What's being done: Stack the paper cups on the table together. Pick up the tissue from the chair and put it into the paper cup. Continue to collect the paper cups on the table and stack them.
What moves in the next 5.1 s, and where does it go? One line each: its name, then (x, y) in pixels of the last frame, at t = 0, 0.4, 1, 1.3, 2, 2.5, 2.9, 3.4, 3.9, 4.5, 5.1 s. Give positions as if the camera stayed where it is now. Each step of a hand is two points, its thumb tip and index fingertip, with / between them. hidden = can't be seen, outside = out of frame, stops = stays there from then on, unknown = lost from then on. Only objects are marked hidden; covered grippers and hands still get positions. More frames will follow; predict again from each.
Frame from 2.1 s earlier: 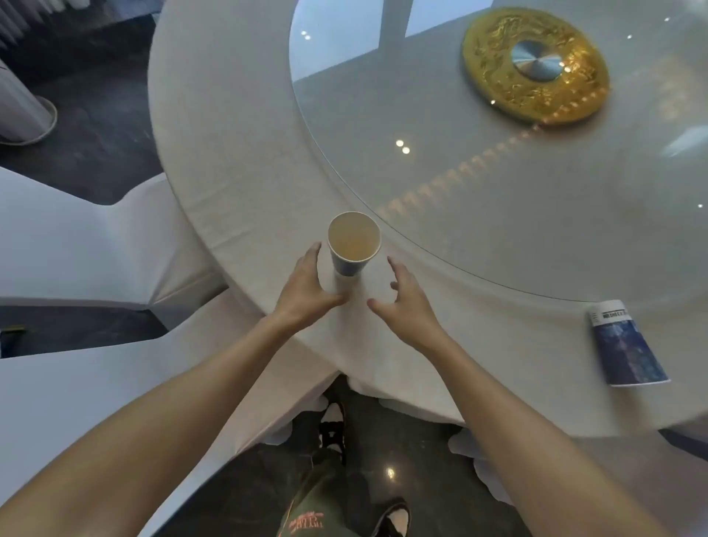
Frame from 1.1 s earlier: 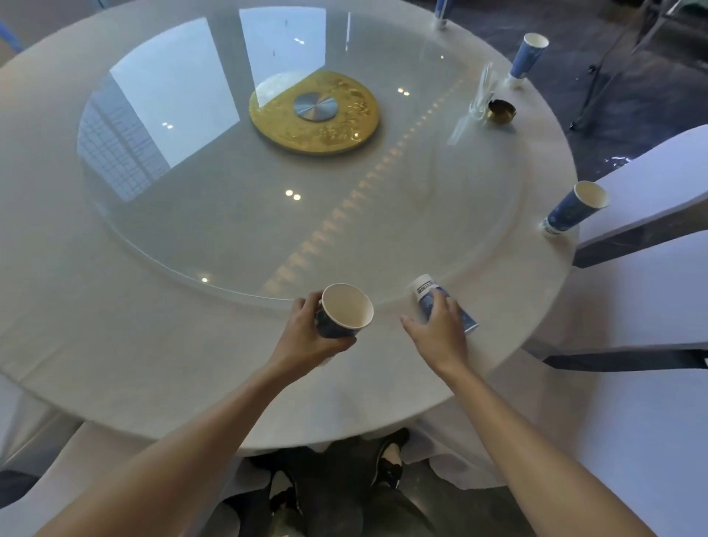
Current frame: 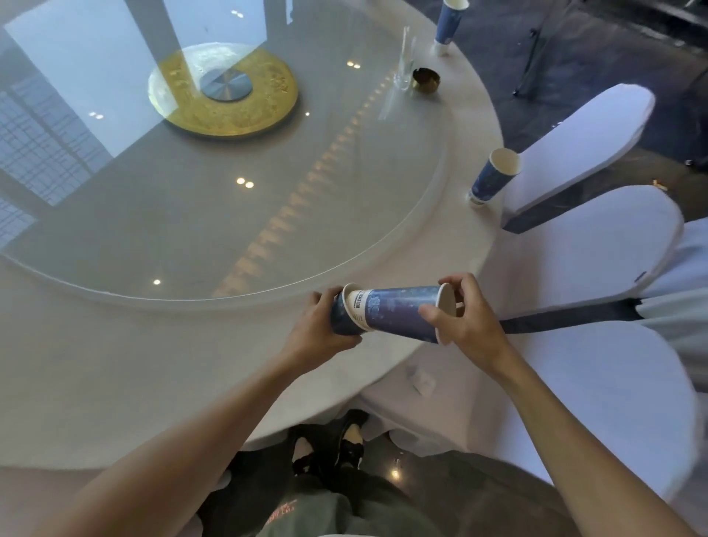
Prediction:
blue paper cup: (347, 311) (411, 349) (434, 375) (413, 392) (432, 392) (541, 377) (642, 402) (645, 345) (637, 274) (590, 254) (521, 256)
blue paper cup: (400, 311) (427, 343) (438, 369) (417, 387) (437, 388) (548, 370) (644, 390) (646, 335) (634, 266) (585, 247) (519, 251)
crumpled white tissue: (423, 381) (423, 381) hidden hidden (454, 372) (555, 358) (637, 386) (665, 341) hidden hidden hidden
left hand: (357, 344)/(351, 291) (428, 382)/(423, 328) (457, 399)/(428, 365) (430, 410)/(406, 378) (452, 412)/(429, 377) (582, 405)/(549, 356) (697, 436)/(650, 385) (690, 365)/(651, 330) (686, 286)/(630, 263) (625, 255)/(581, 249) (546, 253)/(511, 256)
right hand: (422, 309)/(439, 285) (418, 352)/(439, 313) (472, 352)/(471, 336) (438, 390)/(427, 360) (459, 368)/(459, 371) (583, 367)/(568, 350) (706, 409)/(672, 407) outside/(688, 339) (698, 268)/(673, 254) (602, 219)/(578, 197) (522, 242)/(497, 225)

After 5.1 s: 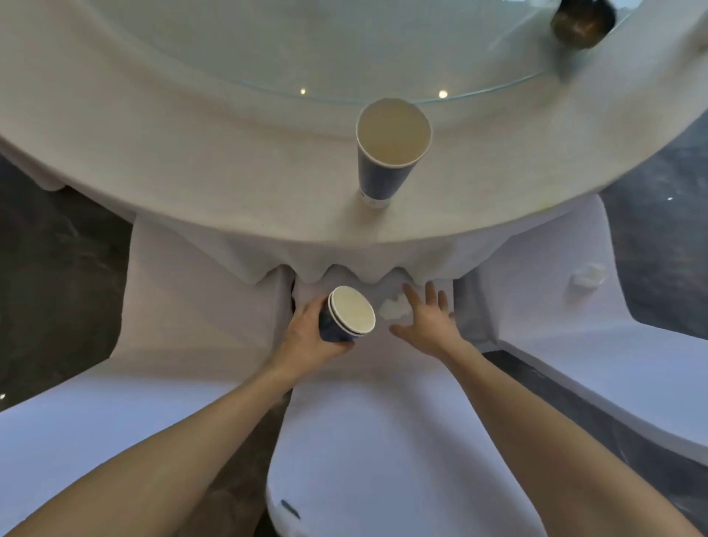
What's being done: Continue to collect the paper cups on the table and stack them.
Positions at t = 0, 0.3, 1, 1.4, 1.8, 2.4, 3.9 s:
blue paper cup: (343, 317) (351, 310) (367, 313) (390, 297) (370, 291) (323, 273) outside
blue paper cup: (351, 311) (357, 304) (377, 306) (399, 281) (377, 274) (327, 257) outside
blue paper cup: (388, 151) (388, 151) (388, 151) (388, 151) (388, 151) (388, 151) outside
crumpled white tissue: (394, 307) (394, 307) (413, 277) (400, 288) (382, 280) (329, 260) outside
left hand: (355, 347)/(334, 299) (364, 336)/(341, 297) (387, 348)/(360, 291) (428, 331)/(382, 273) (414, 324)/(353, 273) (362, 299)/(310, 260) outside
right hand: (392, 324)/(407, 281) (384, 324)/(387, 288) (405, 268)/(416, 275) (409, 276)/(409, 308) (414, 228)/(411, 240) (367, 193)/(376, 94) outside

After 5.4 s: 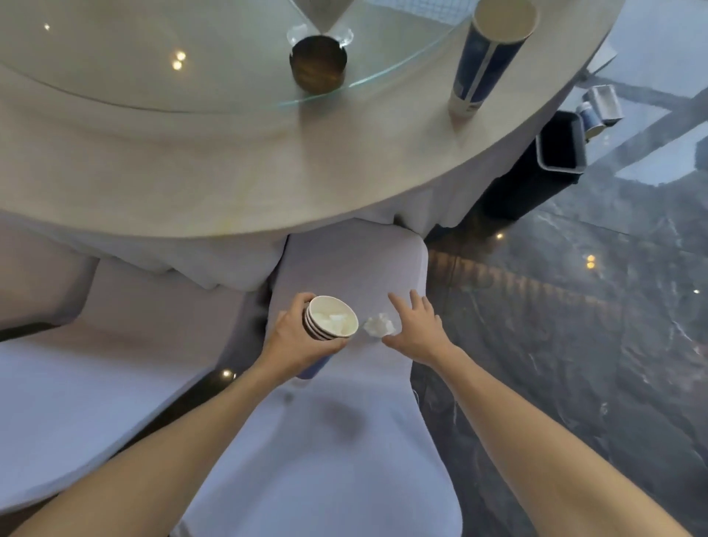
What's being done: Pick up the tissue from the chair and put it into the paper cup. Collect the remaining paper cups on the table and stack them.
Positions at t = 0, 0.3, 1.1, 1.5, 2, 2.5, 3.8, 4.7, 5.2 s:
blue paper cup: (325, 324) (330, 318) (337, 315) (372, 304) (529, 338) (589, 316) outside outside outside
blue paper cup: (332, 318) (335, 313) (342, 311) (379, 299) (536, 326) (595, 304) outside outside outside
blue paper cup: (316, 347) (323, 338) (334, 324) (364, 305) (469, 319) (505, 304) outside outside outside
blue paper cup: (490, 55) (490, 55) (490, 55) (490, 55) (490, 55) (490, 55) (487, 45) outside outside
crumpled white tissue: (334, 322) (337, 320) (344, 316) (383, 308) hidden hidden outside outside outside
crumpled white tissue: (379, 326) (379, 326) (381, 294) (387, 256) (538, 341) hidden outside outside outside
left hand: (348, 343)/(322, 304) (350, 328)/(327, 298) (358, 334)/(335, 294) (412, 334)/(375, 278) (591, 369)/(514, 301) (664, 332)/(556, 271) outside outside outside
right hand: (382, 334)/(392, 292) (369, 332)/(373, 291) (381, 287)/(382, 288) (375, 253)/(385, 253) (551, 348)/(545, 360) (646, 304)/(634, 339) (524, 38)/outside outside outside

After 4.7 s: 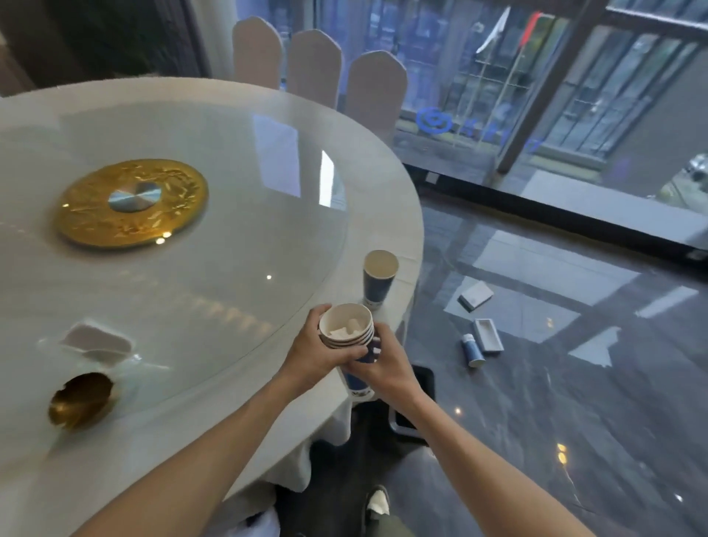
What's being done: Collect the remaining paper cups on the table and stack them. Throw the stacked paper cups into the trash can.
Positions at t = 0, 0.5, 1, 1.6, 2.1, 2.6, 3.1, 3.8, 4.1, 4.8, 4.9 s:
blue paper cup: (347, 335) (361, 300) (338, 295) (394, 241) (451, 252) (479, 301) (467, 337) (421, 397) (411, 408) (415, 396) (422, 389)
blue paper cup: (346, 327) (356, 289) (333, 286) (393, 230) (451, 242) (478, 294) (465, 330) (420, 396) (411, 408) (415, 396) (422, 389)
blue paper cup: (350, 345) (364, 310) (344, 304) (396, 251) (452, 262) (480, 308) (468, 343) (421, 397) (412, 409) (415, 397) (422, 389)
blue paper cup: (355, 364) (365, 324) (348, 321) (397, 269) (452, 278) (478, 316) (469, 351) (420, 399) (411, 410) (415, 397) (422, 389)
blue paper cup: (378, 278) (378, 278) (369, 275) (421, 292) (456, 327) (477, 333) (471, 362) (420, 400) (411, 411) (416, 397) (422, 389)
crumpled white tissue: (346, 329) (357, 291) (335, 286) (394, 229) (451, 243) (479, 295) (466, 332) (420, 396) (411, 408) hidden hidden
crumpled white tissue: (352, 326) (362, 287) (338, 283) (398, 229) (457, 243) (484, 293) (469, 329) (422, 395) (412, 406) hidden hidden
left hand: (367, 351)/(340, 307) (379, 305)/(347, 281) (360, 291)/(320, 278) (411, 243)/(384, 220) (466, 261)/(439, 232) (496, 306)/(474, 282) (450, 326)/(451, 331) (414, 403)/(413, 398) (409, 423)/(410, 416) (415, 408)/(408, 405) (425, 394)/(417, 392)
right hand: (341, 361)/(362, 330) (385, 292)/(408, 266) (366, 283)/(380, 265) (415, 303)/(424, 292) (447, 338)/(461, 318) (472, 327)/(483, 308) (471, 360)/(465, 342) (434, 393)/(430, 396) (422, 404)/(418, 404) (426, 389)/(422, 396) (440, 382)/(435, 389)

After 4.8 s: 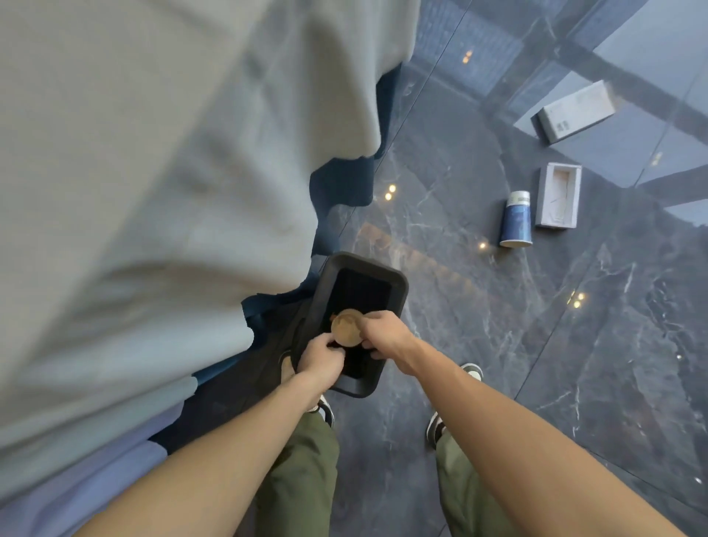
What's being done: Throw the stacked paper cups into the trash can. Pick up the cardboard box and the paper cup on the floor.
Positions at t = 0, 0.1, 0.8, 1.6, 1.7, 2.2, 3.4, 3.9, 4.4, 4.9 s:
blue paper cup: (517, 219) (517, 219) (517, 219) (517, 219) (517, 219) (517, 219) (517, 219) (517, 219) (518, 221) (597, 178)
white printed cardboard box: (575, 112) (575, 112) (575, 112) (575, 112) (575, 112) (575, 112) (560, 125) (554, 120) (537, 106) (543, 95)
white open cardboard tray: (560, 196) (560, 196) (560, 196) (560, 196) (560, 196) (560, 196) (588, 148) (568, 134) (552, 122) (557, 120)
left hand: (340, 350)/(338, 333) (355, 344)/(349, 327) outside outside outside (620, 122)/(593, 98) (564, 139)/(555, 133) (575, 131)/(565, 130) (570, 120)/(536, 111) (578, 116)/(545, 100)
right hand: (370, 324)/(361, 329) (393, 329)/(383, 335) outside outside outside (605, 159)/(621, 160) (600, 156)/(596, 165) (589, 137)/(582, 144) (514, 212)/(527, 212) (605, 158)/(599, 179)

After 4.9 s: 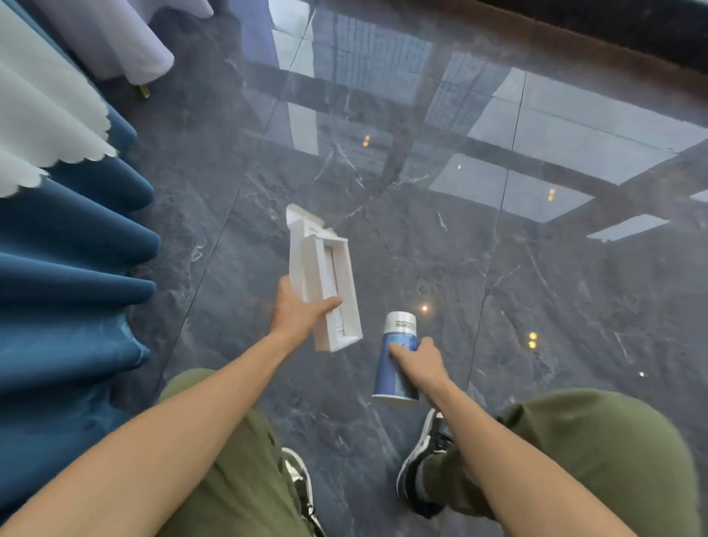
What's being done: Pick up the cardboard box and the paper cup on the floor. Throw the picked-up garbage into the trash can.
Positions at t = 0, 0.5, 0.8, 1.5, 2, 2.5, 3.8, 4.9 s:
blue paper cup: (397, 358) (509, 526) hidden hidden hidden outside hidden hidden
white open cardboard tray: (333, 292) (312, 495) hidden hidden hidden hidden hidden hidden
left hand: (339, 301)/(302, 281) outside/(164, 447) unknown
right hand: (388, 344)/(406, 350) (500, 510)/(536, 471) unknown

